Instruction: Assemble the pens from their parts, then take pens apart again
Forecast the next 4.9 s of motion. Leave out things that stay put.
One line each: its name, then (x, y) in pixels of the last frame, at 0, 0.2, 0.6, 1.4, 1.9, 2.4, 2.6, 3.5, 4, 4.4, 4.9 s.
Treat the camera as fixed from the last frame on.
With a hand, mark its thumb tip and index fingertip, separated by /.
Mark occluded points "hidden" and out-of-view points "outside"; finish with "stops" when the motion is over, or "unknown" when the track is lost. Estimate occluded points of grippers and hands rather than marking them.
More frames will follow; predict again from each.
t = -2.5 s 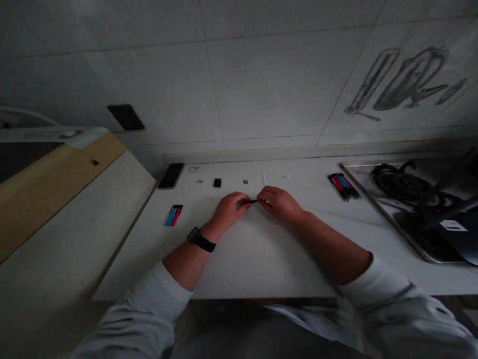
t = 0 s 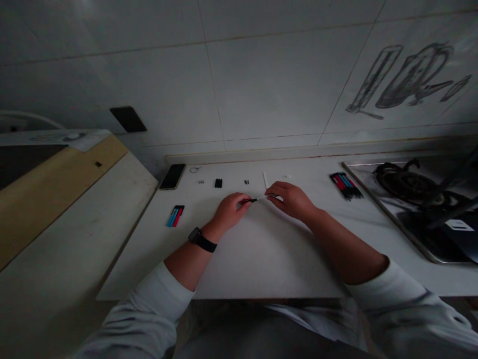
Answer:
white pen with black ends: (274, 196) (268, 202) (267, 203) (267, 200) (267, 199) (267, 199) (267, 200) (264, 194) (283, 187) (289, 184) (289, 184)
black pen grip section: (251, 200) (253, 202) (254, 203) (252, 200) (253, 200) (253, 199) (253, 200) (251, 197) (278, 198) (284, 193) (285, 192)
right hand: (269, 198)/(265, 197) (266, 201)/(262, 201) (264, 203)/(260, 203) (265, 201)/(262, 200) (265, 201)/(262, 200) (265, 200)/(262, 199) (265, 201)/(262, 200) (268, 196)/(268, 193) (288, 173)/(291, 167) (296, 168)/(300, 167) (296, 168)/(300, 167)

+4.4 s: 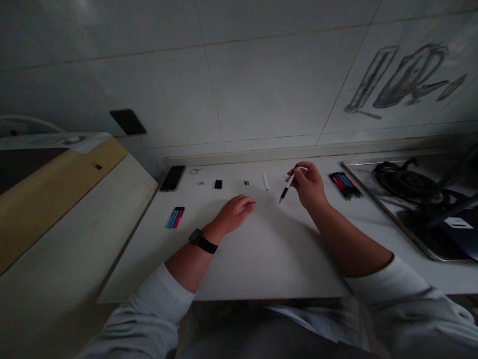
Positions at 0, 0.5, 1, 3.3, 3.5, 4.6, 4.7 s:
white pen with black ends: (288, 184) (289, 184) (301, 177) (335, 182) hidden hidden hidden
black pen grip section: (284, 193) (284, 192) (296, 185) hidden hidden hidden hidden
right hand: (295, 169)/(300, 167) (295, 169)/(300, 167) (309, 161)/(315, 159) (335, 176)/(336, 175) (350, 172)/(349, 171) (346, 197)/(353, 199) unknown

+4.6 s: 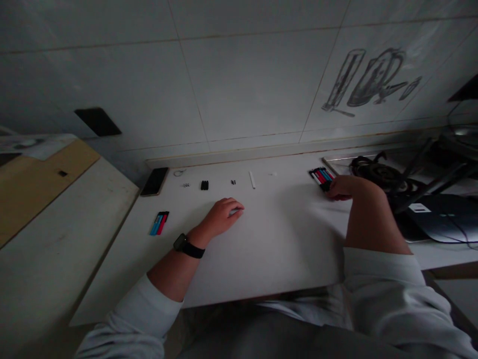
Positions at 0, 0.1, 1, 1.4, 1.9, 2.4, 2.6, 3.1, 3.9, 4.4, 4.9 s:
red pen barrel: (163, 223) (163, 223) (163, 223) (163, 223) (163, 223) (163, 223) (163, 223) (177, 220) (232, 211) (229, 195) (228, 193)
left hand: (242, 212)/(244, 211) (242, 212)/(244, 211) (242, 213)/(244, 211) (242, 213)/(244, 212) (235, 207)/(237, 206) (167, 211)/(164, 212) (164, 215)/(159, 218) (184, 215)/(181, 218) (239, 215)/(240, 208) (235, 199)/(234, 199) (233, 198)/(231, 197)

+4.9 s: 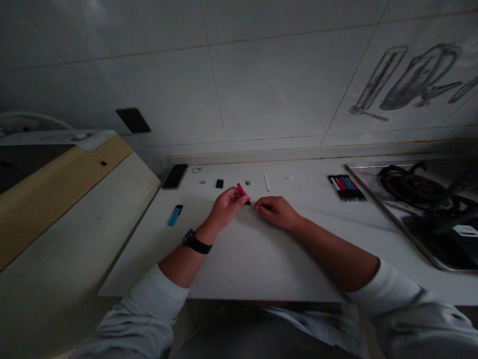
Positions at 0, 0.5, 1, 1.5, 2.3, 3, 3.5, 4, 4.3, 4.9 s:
red pen barrel: (243, 192) (248, 199) (249, 200) (250, 200) (253, 206) (255, 206) (280, 188) (285, 199) (286, 199) (292, 201)
small white pen insert: (291, 177) (291, 177) (292, 177) (282, 177) (259, 200) hidden hidden hidden hidden hidden
left hand: (247, 198)/(245, 197) (248, 205)/(248, 204) (249, 206)/(249, 206) (248, 207)/(249, 205) (250, 212)/(254, 210) (252, 214)/(253, 211) (249, 210)/(251, 209) (245, 206)/(248, 206) (211, 185)/(210, 177) (208, 188)/(206, 180)
right hand: (258, 208)/(256, 210) (298, 178)/(297, 174) (296, 178)/(294, 177) (286, 180)/(285, 179) (262, 203)/(259, 204) (258, 209)/(256, 208) (278, 187)/(272, 181) (286, 200)/(283, 201) (284, 200)/(282, 199) (240, 201)/(235, 196)

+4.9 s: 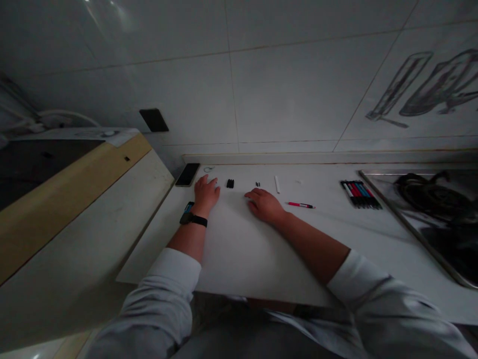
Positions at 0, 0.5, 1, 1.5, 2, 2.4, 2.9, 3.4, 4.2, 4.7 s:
black pen grip section: (233, 183) (235, 183) (236, 184) (235, 184) (254, 193) (270, 197) (266, 196) stops
silver pen tip cone: hidden hidden (218, 184) (222, 182) (234, 192) (262, 198) (258, 195) (260, 197) stops
left hand: (218, 187)/(217, 180) (217, 188)/(218, 186) (221, 185)/(222, 185) (224, 184)/(225, 184) (235, 194)/(236, 193) (262, 200)/(259, 198) (256, 198)/(255, 196) (259, 200)/(258, 199) stops
right hand: (250, 202)/(245, 197) (240, 188)/(234, 184) (239, 188)/(236, 185) (238, 185)/(236, 184) (254, 195)/(253, 195) (273, 199)/(270, 196) (270, 200)/(270, 197) (270, 201)/(270, 198) (270, 202)/(270, 199) (270, 203)/(270, 203)

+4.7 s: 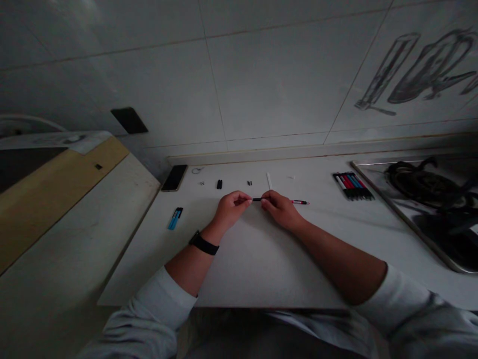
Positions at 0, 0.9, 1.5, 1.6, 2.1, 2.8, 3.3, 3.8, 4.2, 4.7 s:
black pen grip section: (257, 199) (258, 199) (255, 203) (253, 198) (247, 190) (247, 191) (251, 196) stops
small dark pen connector: (251, 182) (251, 182) (251, 182) (251, 182) (252, 182) (256, 185) (263, 192) (262, 194) (260, 196) hidden
right hand: (262, 203)/(263, 202) (263, 202)/(263, 204) (261, 204)/(257, 200) (262, 199)/(258, 194) (257, 185)/(252, 181) (260, 187)/(257, 188) (265, 194)/(265, 195) (262, 194)/(264, 193) (262, 195)/(262, 195) (279, 181)/(276, 180)

